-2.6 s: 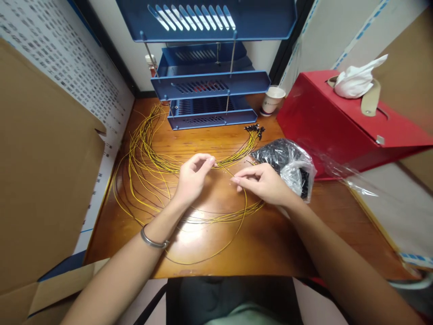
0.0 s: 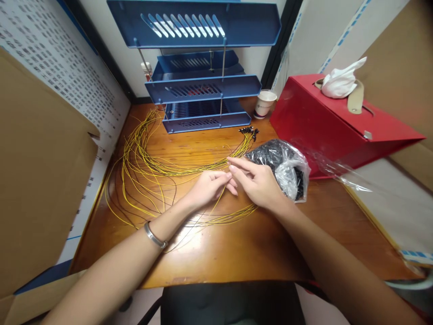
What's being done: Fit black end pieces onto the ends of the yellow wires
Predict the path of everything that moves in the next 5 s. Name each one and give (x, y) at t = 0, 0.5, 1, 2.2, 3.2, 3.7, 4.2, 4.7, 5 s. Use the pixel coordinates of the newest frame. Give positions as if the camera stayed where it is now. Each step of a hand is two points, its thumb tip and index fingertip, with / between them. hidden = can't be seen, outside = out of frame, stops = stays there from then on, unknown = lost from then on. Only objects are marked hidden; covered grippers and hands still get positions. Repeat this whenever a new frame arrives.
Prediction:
single thin yellow wire: (222, 193) (232, 181) (233, 178) (234, 178) (235, 177) (236, 179) (235, 180) (236, 178) (236, 175)
left hand: (238, 173)/(236, 191) (239, 178)/(239, 201) (243, 179)/(243, 202) (240, 178)/(242, 200) (240, 182)/(243, 201) (242, 184)/(241, 205) (242, 184)/(242, 207) (240, 181)/(243, 202) (239, 179)/(243, 199)
right hand: (231, 170)/(225, 163) (229, 172)/(224, 166) (233, 168)/(229, 160) (234, 169)/(228, 161) (234, 167)/(233, 174) (233, 170)/(235, 177) (233, 171)/(235, 178) (236, 168)/(237, 173) (238, 168)/(235, 164)

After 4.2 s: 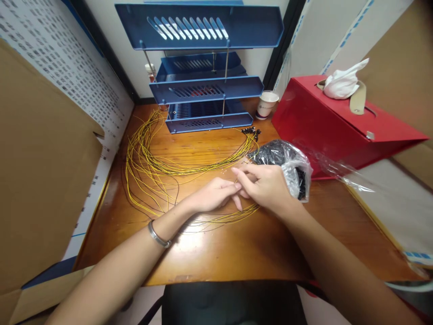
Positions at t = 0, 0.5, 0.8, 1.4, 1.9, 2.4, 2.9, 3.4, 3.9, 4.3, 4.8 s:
single thin yellow wire: (237, 180) (238, 177) (238, 175) (234, 178) (235, 176) (240, 171) (242, 170) (242, 171) (241, 171) (236, 173) (241, 167)
left hand: (244, 184)/(244, 206) (243, 181)/(245, 202) (242, 179)/(245, 199) (241, 178)/(241, 201) (241, 178)/(241, 200) (243, 178)/(245, 193) (243, 178)/(245, 192) (244, 181)/(245, 194) (245, 182)/(239, 197) (247, 185)/(239, 195) (239, 174)/(235, 176)
right hand: (236, 171)/(237, 178) (238, 168)/(239, 173) (241, 168)/(237, 164) (236, 174)/(231, 175) (236, 172)/(233, 175) (246, 162)/(242, 164) (248, 159)/(245, 159) (246, 160)/(244, 156) (250, 159)/(251, 142) (243, 167)/(238, 165) (249, 161)/(245, 158)

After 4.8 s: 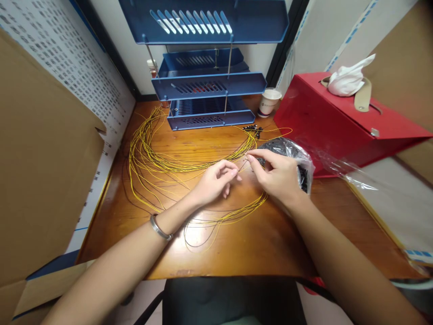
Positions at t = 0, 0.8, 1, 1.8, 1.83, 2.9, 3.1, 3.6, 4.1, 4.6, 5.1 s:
single thin yellow wire: (243, 164) (232, 167) stops
left hand: (241, 171)/(237, 173) (236, 171)/(234, 177) (235, 169)/(233, 175) (234, 167)/(229, 175) (234, 167)/(229, 176) (232, 163)/(227, 182) (231, 162)/(229, 178) (235, 167)/(228, 179) (230, 163)/(227, 180) (234, 168)/(231, 174) (232, 166)/(226, 178)
right hand: (251, 158)/(247, 155) (240, 175)/(226, 164) (239, 173)/(230, 167) (239, 172)/(235, 174) stops

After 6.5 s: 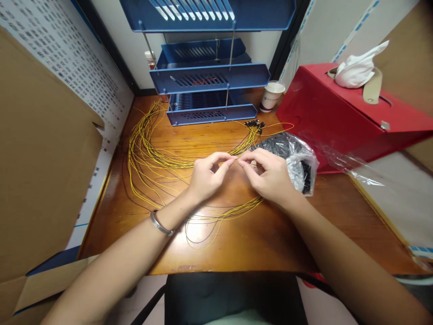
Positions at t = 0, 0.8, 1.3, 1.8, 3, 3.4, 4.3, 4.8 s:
left hand: (232, 162)/(235, 161) (234, 163)/(234, 166) (234, 162)/(234, 171) (234, 165)/(236, 158) (233, 167)/(234, 166) (232, 167)/(231, 170) (232, 161)/(229, 170) (237, 167)/(238, 164)

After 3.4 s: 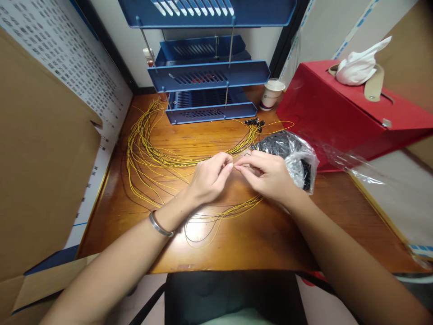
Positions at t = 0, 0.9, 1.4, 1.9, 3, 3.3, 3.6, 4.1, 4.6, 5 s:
left hand: (231, 166)/(230, 168) (231, 160)/(228, 168) (236, 166)/(237, 163) (235, 164)/(233, 166) (232, 158)/(230, 168) (233, 165)/(234, 158) (234, 166)/(236, 160) (232, 166)/(232, 166) (232, 165)/(233, 164) (233, 168)/(237, 163)

